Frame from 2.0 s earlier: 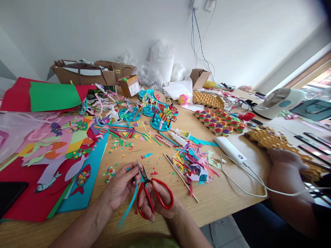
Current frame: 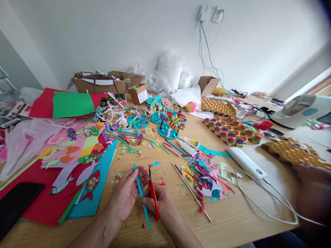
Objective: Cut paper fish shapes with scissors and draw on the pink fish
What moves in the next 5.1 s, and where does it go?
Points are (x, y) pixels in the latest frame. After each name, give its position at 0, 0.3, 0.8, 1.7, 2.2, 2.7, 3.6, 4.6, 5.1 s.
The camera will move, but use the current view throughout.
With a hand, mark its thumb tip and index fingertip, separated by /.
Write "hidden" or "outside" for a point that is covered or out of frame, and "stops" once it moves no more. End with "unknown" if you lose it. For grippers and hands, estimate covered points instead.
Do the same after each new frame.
red-handled scissors: (153, 194) (150, 188) (158, 173) (155, 174) (157, 179) (154, 183) (159, 173) (162, 189) (184, 198)
long blue paper strip: (141, 193) (137, 185) (125, 141) stops
left hand: (138, 171)/(142, 167) (132, 163)/(135, 160) (116, 124)/(118, 124) (111, 131)/(111, 131) (147, 189)/(151, 194) (139, 186)/(148, 184) (129, 172)/(131, 171) (130, 196)/(139, 191) (142, 193)/(150, 190)
right hand: (140, 200)/(148, 198) (139, 192)/(144, 192) (149, 174)/(151, 178) (149, 177)/(148, 179) (156, 170)/(156, 172) (156, 169)/(158, 171) (162, 168)/(162, 173) (148, 181)/(150, 182) (173, 201)/(172, 201)

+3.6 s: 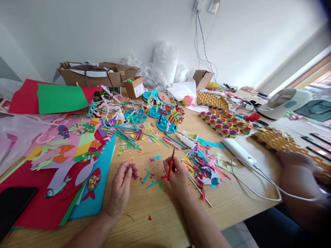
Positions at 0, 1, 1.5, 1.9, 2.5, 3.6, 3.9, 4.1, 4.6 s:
red-handled scissors: (170, 167) (166, 179) (185, 189) (189, 188) (189, 185) (187, 182) (182, 168) (186, 179) (186, 179)
left hand: (133, 168)/(135, 166) (135, 192)/(143, 186) (147, 187)/(155, 183) (147, 192)/(158, 188) (148, 192)/(161, 189) (141, 192)/(154, 191) (145, 194)/(157, 192) (144, 192)/(156, 190) (144, 193)/(157, 193)
right hand: (165, 162)/(165, 166) (153, 175)/(154, 176) (178, 192)/(176, 192) (181, 192)/(181, 194) (185, 191)/(183, 190) (182, 183)/(182, 189) (178, 184)/(175, 187) (172, 184)/(166, 182) (167, 159)/(164, 159)

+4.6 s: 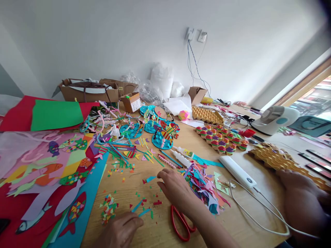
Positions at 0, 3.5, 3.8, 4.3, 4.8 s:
red-handled scissors: (180, 222) (180, 222) (180, 222) (180, 222) (174, 217)
pink paper fish: hidden (50, 167) (46, 167) (15, 172) (62, 170)
left hand: (132, 227)/(146, 227) (54, 169)/(55, 166) (51, 161)/(53, 157) (26, 162)/(26, 162) (65, 169)/(66, 170)

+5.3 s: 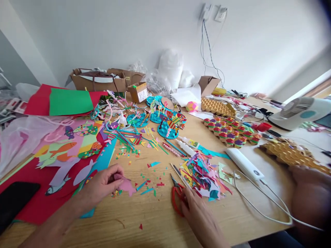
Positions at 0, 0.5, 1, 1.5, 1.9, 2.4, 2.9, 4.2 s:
red-handled scissors: (177, 194) (180, 206) (156, 213) (151, 208) (160, 206) (172, 198) (169, 203) (162, 180)
pink paper fish: (125, 185) (122, 168) (118, 169) (117, 170) (118, 171) (118, 172) (118, 172) (120, 174)
short blue paper offcut: (141, 186) (141, 186) (141, 186) (147, 180) (158, 173) (158, 173) (158, 173) hidden
left hand: (125, 180)/(121, 180) (121, 166)/(117, 164) (116, 167)/(113, 163) (116, 168)/(113, 164) (117, 168)/(115, 165) (117, 169)/(114, 166) (118, 170)/(115, 167) (118, 171)/(117, 169)
right hand: (184, 199)/(181, 198) (187, 214)/(184, 213) (166, 222)/(159, 215) (160, 214)/(153, 209) (167, 214)/(158, 202) (175, 207)/(169, 196) (173, 211)/(167, 203) (166, 185)/(163, 185)

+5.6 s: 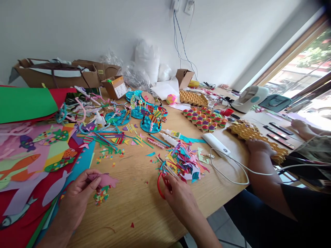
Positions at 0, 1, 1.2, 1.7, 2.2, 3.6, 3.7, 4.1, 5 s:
red-handled scissors: (163, 179) (160, 198) (154, 202) (178, 189) (173, 188) (173, 188) (173, 188) (173, 188) (175, 194)
pink paper fish: (105, 180) (106, 181) (105, 181) (114, 187) (130, 203) (135, 212) stops
left hand: (103, 177)/(100, 175) (103, 178)/(100, 175) (103, 178)/(99, 173) (111, 184)/(109, 181) (127, 199)/(133, 192) (79, 183)/(82, 178) (79, 183)/(83, 179) (78, 183)/(82, 179) (109, 233)/(121, 230)
right hand: (165, 184)/(161, 184) (164, 202)/(157, 196) (161, 205)/(154, 204) (180, 183)/(177, 184) (155, 161)/(152, 161) (99, 189)/(100, 189) (100, 190)/(100, 189) (104, 185)/(98, 188) (175, 190)/(174, 193)

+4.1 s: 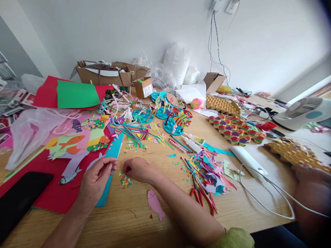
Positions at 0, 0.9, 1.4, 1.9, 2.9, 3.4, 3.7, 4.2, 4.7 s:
red-handled scissors: (199, 192) (196, 200) (200, 198) stops
left hand: (115, 165)/(116, 162) (133, 215)/(143, 216) (129, 209)/(131, 216) (131, 198)/(131, 206) (117, 179)/(114, 183) (124, 176)/(122, 182) (138, 179)/(135, 184) (155, 179)/(152, 184) (156, 178)/(155, 182)
right hand: (128, 173)/(123, 174) (196, 197)/(194, 199) (177, 214)/(175, 217) (153, 216)/(152, 218) (128, 178)/(127, 180) (128, 177)/(127, 174) (137, 182)/(139, 182) (156, 176)/(158, 178) (155, 175)/(157, 179)

